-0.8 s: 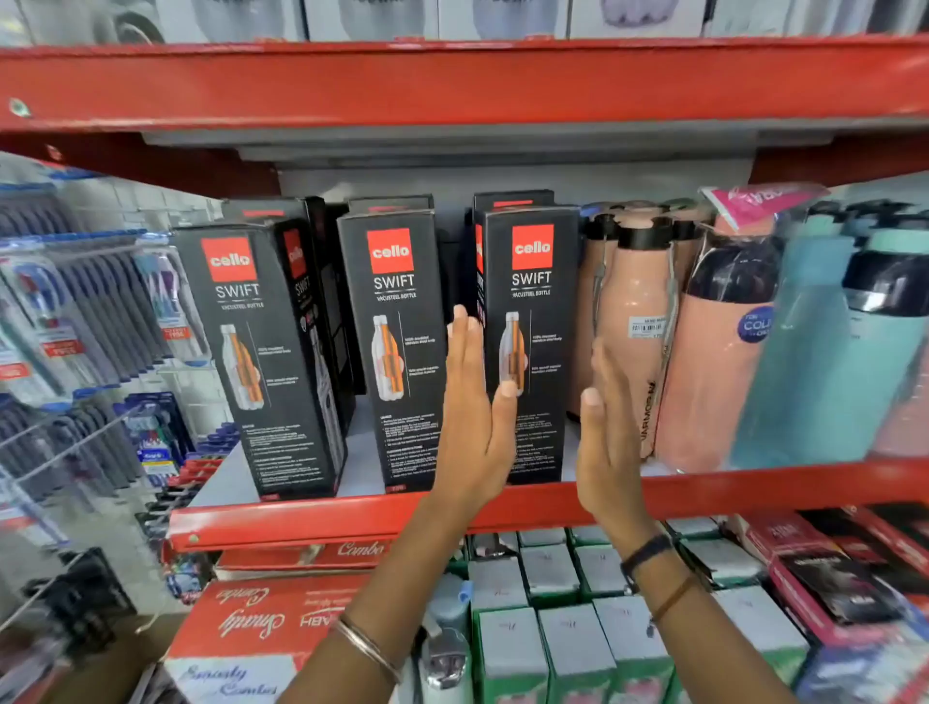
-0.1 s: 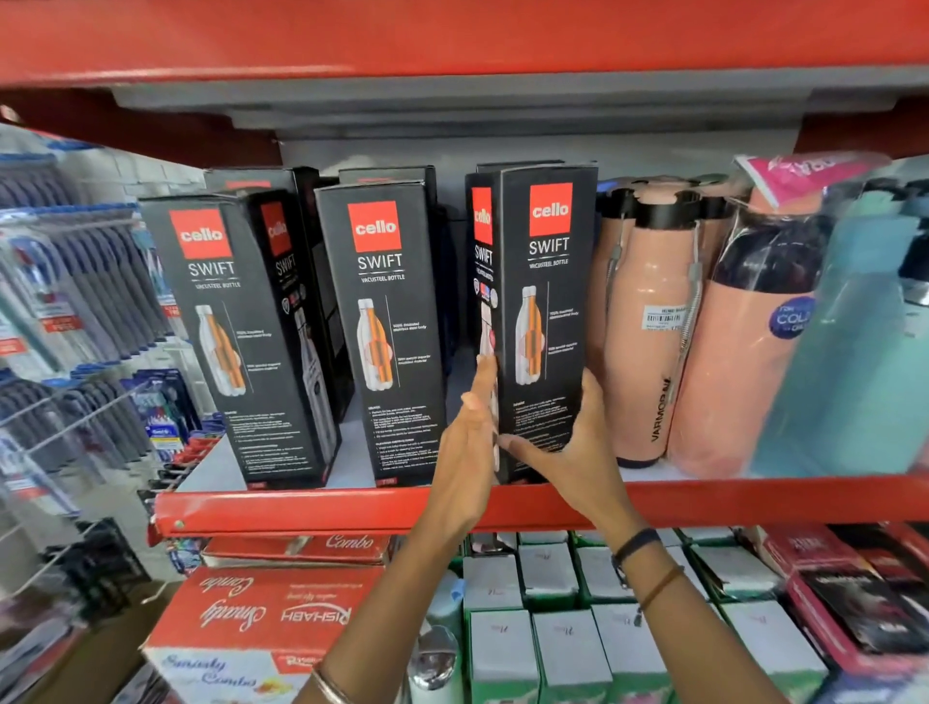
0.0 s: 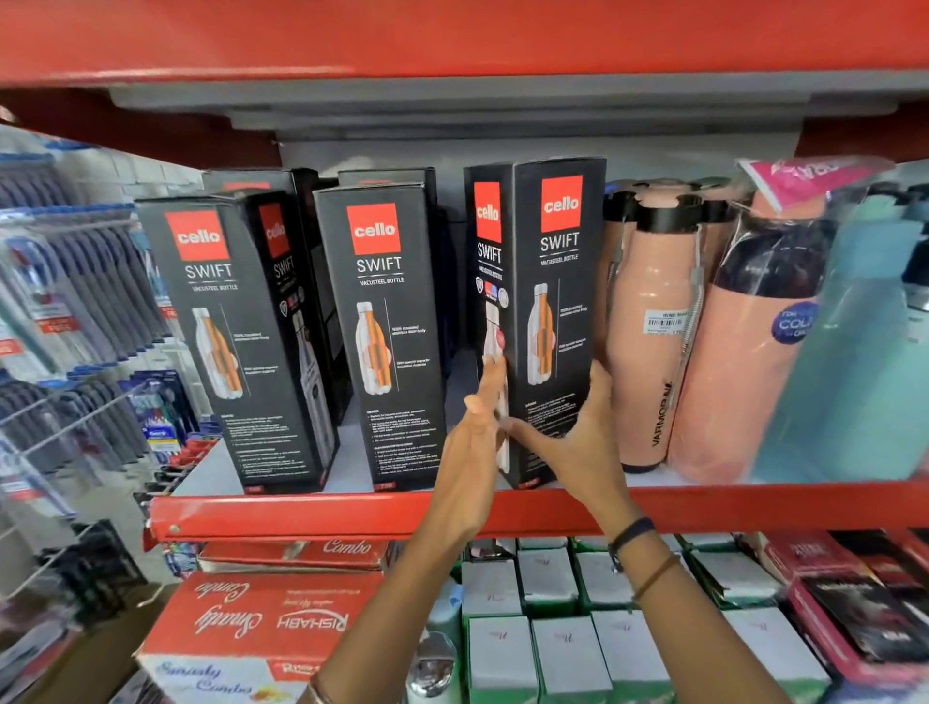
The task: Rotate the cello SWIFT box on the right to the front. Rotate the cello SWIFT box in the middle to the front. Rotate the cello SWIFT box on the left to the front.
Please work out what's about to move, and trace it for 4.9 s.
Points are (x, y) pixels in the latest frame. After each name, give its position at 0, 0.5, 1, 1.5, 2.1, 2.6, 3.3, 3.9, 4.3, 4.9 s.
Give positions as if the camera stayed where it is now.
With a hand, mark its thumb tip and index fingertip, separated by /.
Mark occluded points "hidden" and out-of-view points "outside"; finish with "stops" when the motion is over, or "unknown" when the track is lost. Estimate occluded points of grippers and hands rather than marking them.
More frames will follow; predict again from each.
black cello SWIFT bottle box: (537, 322) (549, 301) (528, 327) stops
black cello SWIFT bottle box: (388, 335) (388, 335) (388, 335) (388, 335) (376, 323) (377, 295) (401, 331) (391, 333) stops
black cello SWIFT bottle box: (242, 341) (242, 341) (242, 341) (242, 341) (242, 341) (242, 341) (242, 341) (242, 341) (242, 316) (245, 317)
left hand: (489, 397)/(508, 348) (497, 381)/(487, 334) (487, 397)/(477, 335) (409, 424)/(424, 391) (312, 410)/(347, 364) (356, 377)/(345, 341) (371, 405)/(354, 352) (195, 425)/(191, 380) (108, 406)/(200, 361) (204, 378)/(210, 339)
right hand: (500, 423)/(571, 352) (535, 401)/(584, 328) (533, 405)/(555, 347) (501, 436)/(515, 394) (360, 434)/(431, 370) (382, 405)/(447, 334) (424, 417)/(444, 366) (271, 439)/(309, 385) (216, 431)/(294, 361) (244, 416)/(300, 344)

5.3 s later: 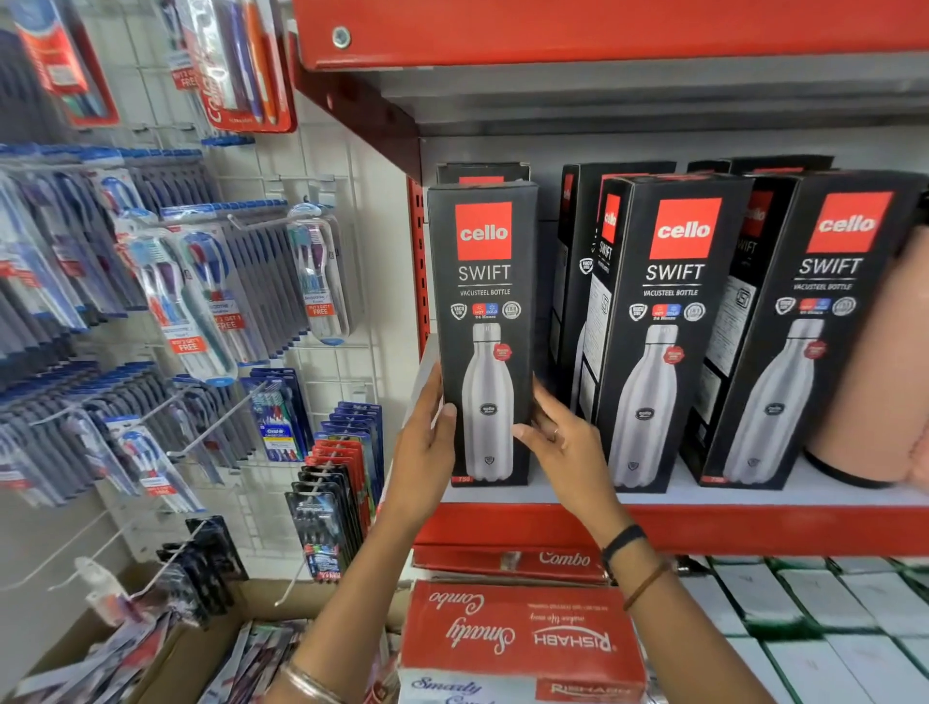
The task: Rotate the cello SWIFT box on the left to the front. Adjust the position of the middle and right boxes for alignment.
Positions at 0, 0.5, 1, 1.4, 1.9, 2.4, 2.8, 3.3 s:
black cello SWIFT bottle box: (791, 331) (791, 331) (791, 331) (791, 331) (791, 331) (791, 331) (791, 331) (823, 342)
black cello SWIFT bottle box: (656, 334) (656, 334) (656, 334) (656, 334) (659, 342) (679, 348) stops
left hand: (457, 399)/(451, 352) (435, 437)/(450, 379) (450, 456)/(444, 404) (639, 431)/(590, 380) (618, 433)/(598, 384) (752, 464)/(678, 386) (840, 400)/(733, 362) (860, 424)/(773, 377)
right hand: (515, 431)/(530, 375) (561, 431)/(532, 413) (585, 445)/(543, 429) (750, 420)/(705, 386) (741, 430)/(691, 406) (813, 444)/(742, 412) (899, 399)/(835, 375) outside/(845, 393)

